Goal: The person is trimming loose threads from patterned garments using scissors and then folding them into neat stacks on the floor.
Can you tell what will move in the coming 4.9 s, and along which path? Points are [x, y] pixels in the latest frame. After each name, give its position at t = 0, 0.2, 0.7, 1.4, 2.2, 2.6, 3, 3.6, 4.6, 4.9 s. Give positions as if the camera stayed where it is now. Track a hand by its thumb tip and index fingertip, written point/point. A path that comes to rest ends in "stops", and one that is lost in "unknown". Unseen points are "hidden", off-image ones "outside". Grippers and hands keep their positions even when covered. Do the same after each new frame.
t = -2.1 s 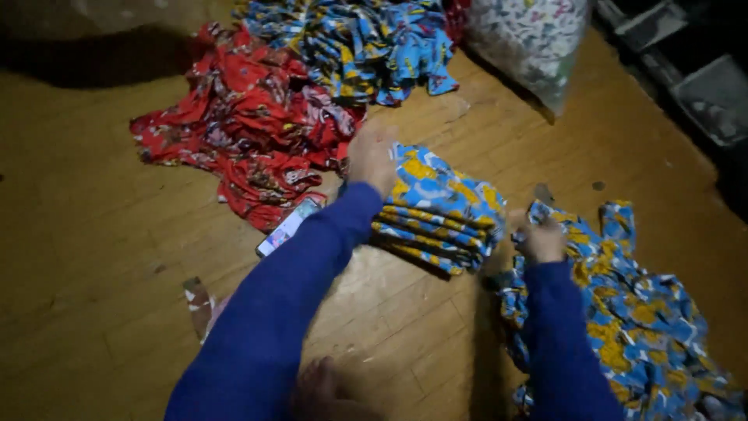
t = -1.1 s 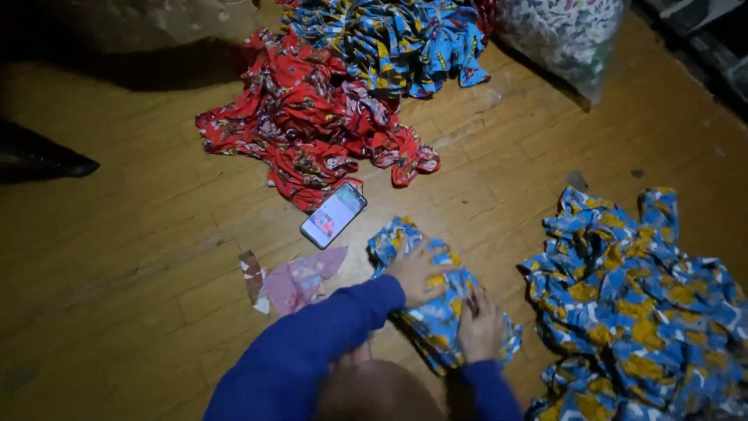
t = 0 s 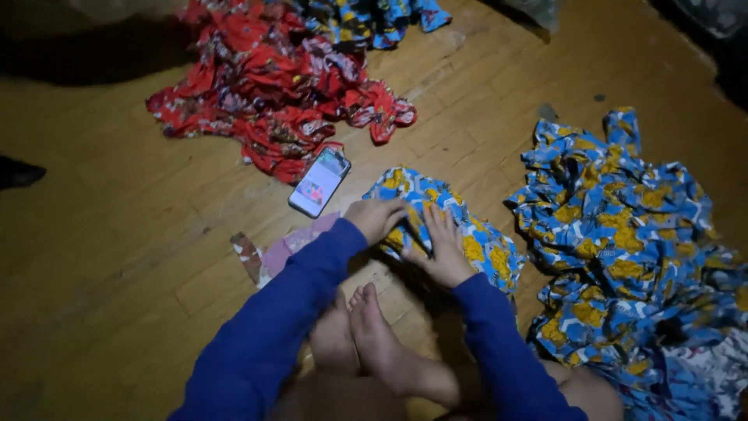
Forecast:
stack of folded blue and yellow garments: [450, 234] [439, 226] [436, 223] [438, 221] [438, 220] [437, 226] [433, 219] stops
left hand: [401, 219]/[403, 213] [399, 234]/[404, 211] [406, 220]/[414, 210] [394, 231]/[397, 214] [374, 232]/[382, 218] [405, 164]/[405, 170] [358, 229]/[358, 237] [367, 236]/[364, 229] [378, 224]/[374, 222] [394, 212]/[391, 212]
right hand: [408, 248]/[424, 207] [428, 223]/[429, 202] [405, 232]/[429, 203] [410, 228]/[437, 206] [410, 231]/[440, 205] [404, 246]/[427, 199] [398, 237]/[435, 195] [414, 227]/[428, 197] [403, 235]/[430, 197] [395, 240]/[434, 194]

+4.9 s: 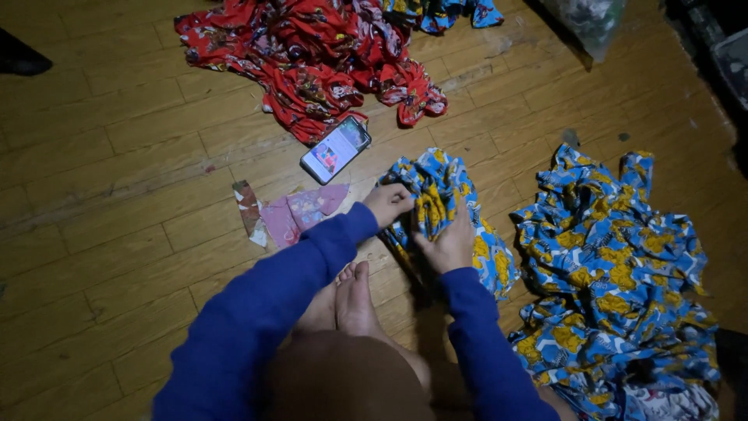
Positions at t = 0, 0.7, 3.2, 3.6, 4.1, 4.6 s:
stack of folded blue and yellow garments: [446, 220] [444, 218] [478, 212] [470, 230] stops
pink and orange leaf-print fabric scrap: [300, 213] [300, 213] [300, 213] [339, 219] [399, 187] [345, 150]
green thread snips: hidden hidden hidden hidden [480, 327] [500, 323]
left hand: [413, 202]/[409, 202] [397, 213]/[390, 208] [311, 175]/[306, 171] [320, 208]/[323, 199] [343, 177]/[340, 168] [298, 136]/[287, 145]
right hand: [411, 232]/[459, 193] [417, 232]/[464, 192] [445, 216]/[505, 186] [525, 312]/[530, 305] [473, 332]/[480, 336] [496, 334]/[503, 337]

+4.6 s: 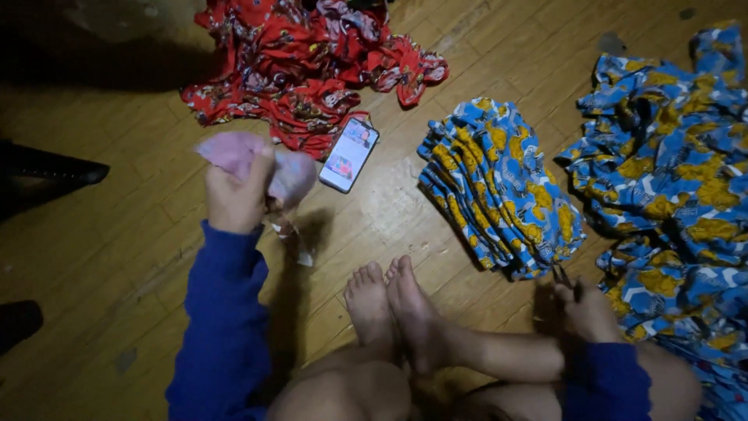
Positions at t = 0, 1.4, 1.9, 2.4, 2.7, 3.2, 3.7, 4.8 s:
pink and orange leaf-print fabric scrap: [267, 166] [374, 212] [379, 218] [378, 220] [377, 222] [379, 223] [383, 228] [384, 228]
green thread snips: [562, 278] [422, 291] [421, 297] [415, 298] [419, 298] [421, 298] [424, 299] hidden
left hand: [268, 157]/[263, 168] [405, 258]/[396, 254] [404, 270]/[390, 262] [403, 280]/[395, 266] [402, 287]/[394, 266] [408, 287]/[392, 259] [413, 290]/[391, 255] [409, 289]/[401, 262]
right hand: [558, 291]/[570, 292] [415, 256]/[403, 281] [421, 277]/[414, 301] [416, 277]/[411, 296] [414, 270]/[407, 294] [415, 269]/[417, 295] [416, 267]/[412, 292] [410, 277]/[432, 296]

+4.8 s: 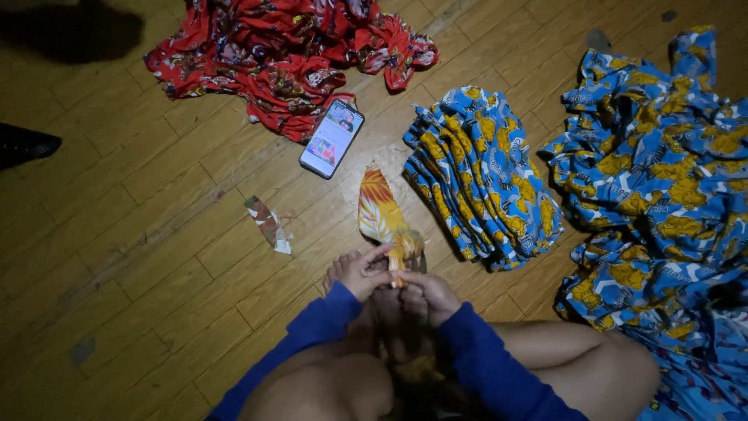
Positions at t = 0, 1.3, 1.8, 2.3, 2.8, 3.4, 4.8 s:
pink and orange leaf-print fabric scrap: [386, 222] [391, 238] [387, 240] [388, 241] [392, 243] [402, 253] [405, 233]
green thread snips: hidden [414, 301] [410, 295] [412, 296] [417, 293] [423, 290] [432, 284]
left hand: [396, 279]/[389, 251] [408, 294]/[391, 246] [395, 266]/[389, 252] [395, 274]/[388, 252] [406, 279]/[390, 240] [420, 288]/[400, 232] [418, 278]/[400, 207]
right hand: [400, 268]/[422, 288] [405, 264]/[405, 291] [407, 271]/[403, 291] [407, 273]/[403, 292] [410, 256]/[419, 293] [414, 249]/[402, 263] [425, 242]/[414, 267]

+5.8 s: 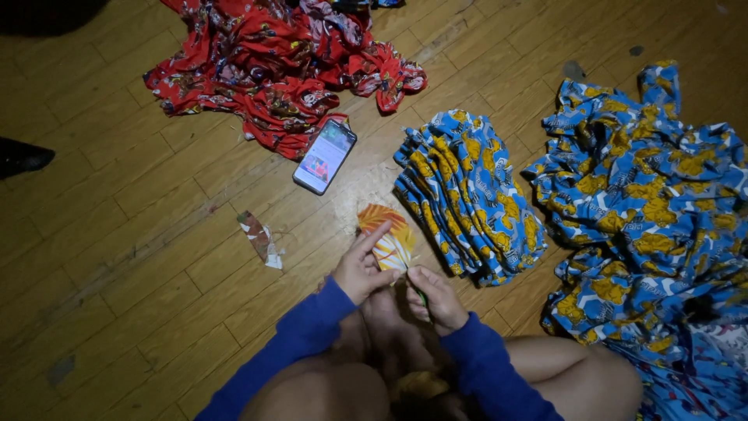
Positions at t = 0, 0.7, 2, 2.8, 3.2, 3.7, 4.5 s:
pink and orange leaf-print fabric scrap: [389, 239] [399, 256] [401, 260] [389, 255] [396, 262] [399, 254] [400, 253]
left hand: [400, 276]/[388, 226] [405, 294]/[398, 231] [410, 308]/[404, 237] [401, 286]/[392, 236] [401, 299]/[394, 239] [414, 295]/[402, 234] [394, 272]/[402, 248]
right hand: [415, 268]/[411, 282] [410, 272]/[402, 282] [413, 262]/[407, 278] [403, 275]/[399, 294] [406, 274]/[402, 298] [407, 266]/[406, 289] [413, 265]/[405, 284]

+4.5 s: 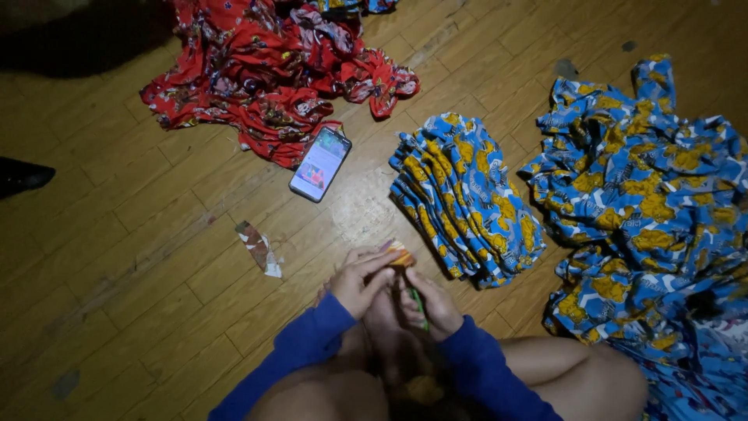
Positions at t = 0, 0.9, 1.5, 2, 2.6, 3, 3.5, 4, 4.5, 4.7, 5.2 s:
pink and orange leaf-print fabric scrap: [397, 255] [391, 261] [392, 263] [396, 267] [390, 259] [392, 254] [393, 257] [355, 247] [347, 245] [335, 257] [238, 241]
green thread snips: [416, 302] [411, 306] [413, 306] [412, 303] [415, 303] [417, 303] [436, 304] [455, 304] [473, 305] stops
left hand: [392, 274]/[399, 250] [391, 275]/[384, 240] [394, 277]/[386, 238] [401, 288]/[396, 243] [390, 266]/[369, 228] [392, 269]/[373, 229] [398, 287]/[385, 251] [304, 234]/[277, 207] [315, 243]/[297, 217] [250, 252]/[216, 215] [279, 247]/[225, 217]
right hand: [411, 266]/[404, 286] [402, 270]/[398, 295] [405, 268]/[405, 302] [403, 264]/[401, 283] [407, 262]/[404, 279] [404, 268]/[400, 282] [400, 269]/[402, 282] [436, 267]/[440, 285] [380, 246]/[378, 235] [375, 244]/[376, 241] [316, 249]/[310, 246]

